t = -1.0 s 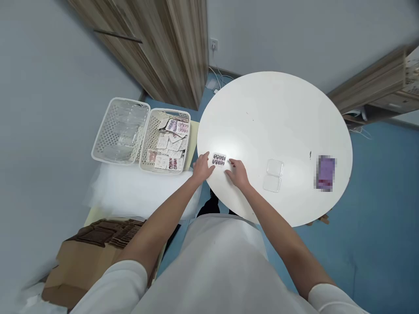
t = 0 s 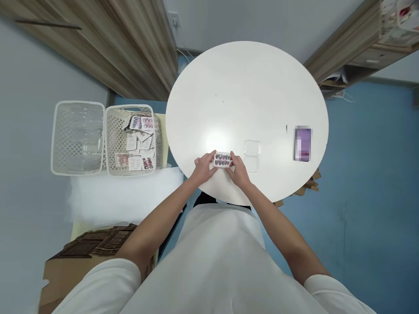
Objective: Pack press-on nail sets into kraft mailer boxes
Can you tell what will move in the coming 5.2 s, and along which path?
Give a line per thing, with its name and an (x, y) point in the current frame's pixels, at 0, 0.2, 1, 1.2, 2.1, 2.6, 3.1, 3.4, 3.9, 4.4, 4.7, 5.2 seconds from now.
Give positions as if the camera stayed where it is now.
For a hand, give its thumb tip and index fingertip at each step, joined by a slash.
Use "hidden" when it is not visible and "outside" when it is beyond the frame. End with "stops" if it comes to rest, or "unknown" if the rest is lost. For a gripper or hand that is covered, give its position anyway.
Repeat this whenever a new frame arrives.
clear plastic hinged case: (252, 155) (252, 155) (252, 155) (252, 155) (250, 172) (252, 184) (255, 189) (257, 188) (266, 183) (279, 177) (281, 173) (255, 161)
card of purple press-on nails: (223, 160) (246, 166) (252, 165) (252, 165) (249, 181) (249, 195) (256, 192) (257, 190) (267, 185) (279, 178) (282, 174) (255, 161)
left hand: (216, 168)/(217, 152) (238, 173)/(240, 157) (245, 172)/(246, 156) (245, 173)/(246, 157) (243, 183)/(241, 176) (240, 194)/(239, 183) (245, 191)/(243, 183) (247, 190)/(245, 182) (255, 184)/(253, 179) (276, 184)/(269, 179) (276, 179)/(268, 169) (251, 172)/(242, 161)
right hand: (227, 168)/(231, 150) (249, 174)/(253, 158) (254, 172)/(254, 158) (255, 172)/(255, 157) (265, 179)/(260, 170) (266, 185)/(262, 175) (276, 194)/(269, 183) (274, 199)/(269, 191) (277, 190)/(276, 182) (288, 182)/(287, 176) (290, 178)/(288, 171) (263, 166)/(261, 160)

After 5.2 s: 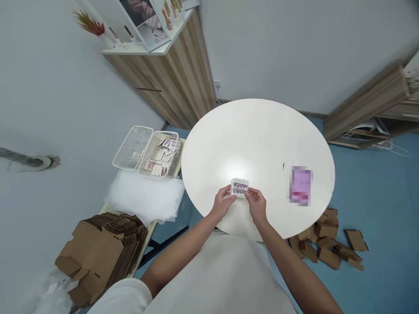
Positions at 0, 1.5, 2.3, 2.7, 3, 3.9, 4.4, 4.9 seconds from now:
clear plastic hinged case: (240, 188) (197, 161) stops
card of purple press-on nails: (240, 188) (197, 161) stops
white foam wrapping sheet: (145, 196) (145, 196) (145, 196) (145, 196) (145, 196) (139, 194) (133, 194) (138, 190)
left hand: (234, 196)/(230, 185) (191, 168)/(191, 159) (150, 198)/(141, 193) (135, 206)/(128, 203) (140, 195)/(139, 192) (147, 198)/(148, 200) (142, 197)/(146, 197) (143, 197)/(145, 196)
right hand: (246, 193)/(248, 189) (197, 170)/(205, 161) (167, 190)/(169, 175) (155, 207)/(159, 193) (151, 202)/(158, 186) (140, 198)/(140, 187) (124, 187)/(128, 187) (119, 179)/(111, 180)

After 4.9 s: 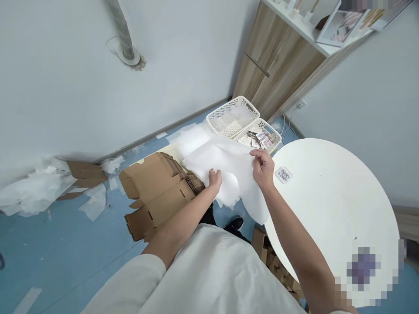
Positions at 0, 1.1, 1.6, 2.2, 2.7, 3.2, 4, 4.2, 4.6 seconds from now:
white foam wrapping sheet: (230, 167) (283, 192) (331, 225) (361, 245) (391, 234) (317, 224) (311, 225) (313, 221) (313, 221)
left hand: (219, 171)/(215, 170) (265, 164)/(251, 146) (348, 214)/(343, 192) (384, 227)/(381, 212) (359, 242)/(354, 234) (299, 229)/(299, 228) (291, 236)/(296, 226) unknown
right hand: (257, 160)/(249, 155) (327, 189)/(318, 180) (381, 287)/(380, 277) (415, 259)/(392, 242) outside (346, 226)/(348, 223) (304, 248)/(311, 239) (303, 249)/(310, 240) (303, 241)/(312, 230)

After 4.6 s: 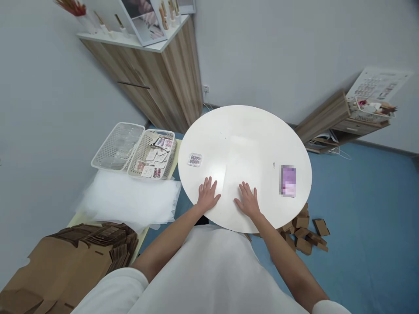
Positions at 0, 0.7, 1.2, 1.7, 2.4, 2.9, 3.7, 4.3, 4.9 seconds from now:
clear plastic hinged case: (195, 160) (195, 160) (230, 185) (243, 187) (240, 192) (240, 192) (240, 192) (240, 192) hidden
card of purple press-on nails: (195, 160) (215, 174) (230, 185) (242, 187) hidden hidden hidden hidden hidden
left hand: (219, 194)/(216, 182) (190, 168)/(192, 161) (221, 190)/(224, 182) (235, 193)/(237, 185) (230, 217)/(231, 204) (222, 210)/(225, 210) (221, 195)/(222, 196) (222, 187)/(223, 182) (233, 205)/(238, 192)
right hand: (237, 198)/(239, 185) (196, 170)/(197, 164) (234, 197)/(235, 187) (247, 200)/(246, 189) (241, 219)/(239, 212) (242, 213)/(240, 216) (255, 206)/(251, 205) (253, 196)/(252, 189) (239, 203)/(239, 194)

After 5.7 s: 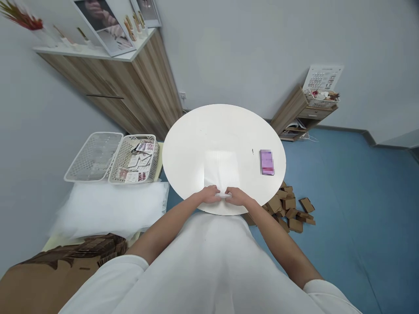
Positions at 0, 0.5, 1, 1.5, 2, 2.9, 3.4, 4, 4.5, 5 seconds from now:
left hand: (219, 200)/(220, 197) (205, 185)/(205, 188) (216, 192)/(217, 181) (215, 192)/(219, 183) (215, 197)/(217, 193) (215, 194)/(217, 182) (212, 199)/(216, 196) (202, 186)/(201, 184) (215, 196)/(217, 185) (212, 189)/(210, 187)
right hand: (226, 200)/(226, 196) (231, 183)/(231, 182) (229, 193)/(225, 184) (227, 193)/(224, 184) (226, 197)/(224, 196) (224, 194)/(222, 181) (222, 199)/(221, 196) (235, 184)/(238, 178) (223, 196)/(221, 185) (224, 187)/(223, 186)

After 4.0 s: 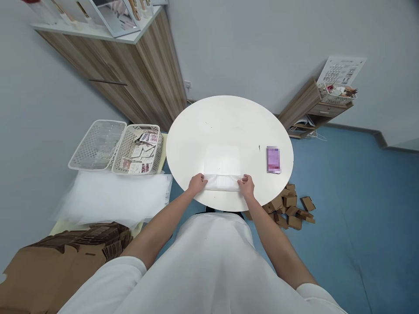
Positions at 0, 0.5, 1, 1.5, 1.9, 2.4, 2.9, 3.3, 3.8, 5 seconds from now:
white foam wrapping sheet: (222, 174) (223, 174) (222, 175) (221, 173) (221, 174) (221, 174) (228, 176) (227, 173) (226, 173) (231, 165)
left hand: (206, 181)/(205, 178) (218, 191)/(221, 180) (216, 184)/(214, 183) (206, 176)/(204, 171) (219, 189)/(223, 179) (221, 195)/(228, 183) (233, 200)/(235, 182) (227, 202)/(231, 188) (219, 179)/(207, 180) (235, 182)/(233, 172)
right hand: (240, 180)/(243, 175) (226, 192)/(225, 181) (228, 183)/(228, 182) (237, 177)/(243, 171) (231, 178)/(235, 173) (235, 178)/(238, 177) (238, 181)/(237, 178) (234, 187)/(234, 177) (235, 180)/(232, 171) (235, 173)/(233, 167)

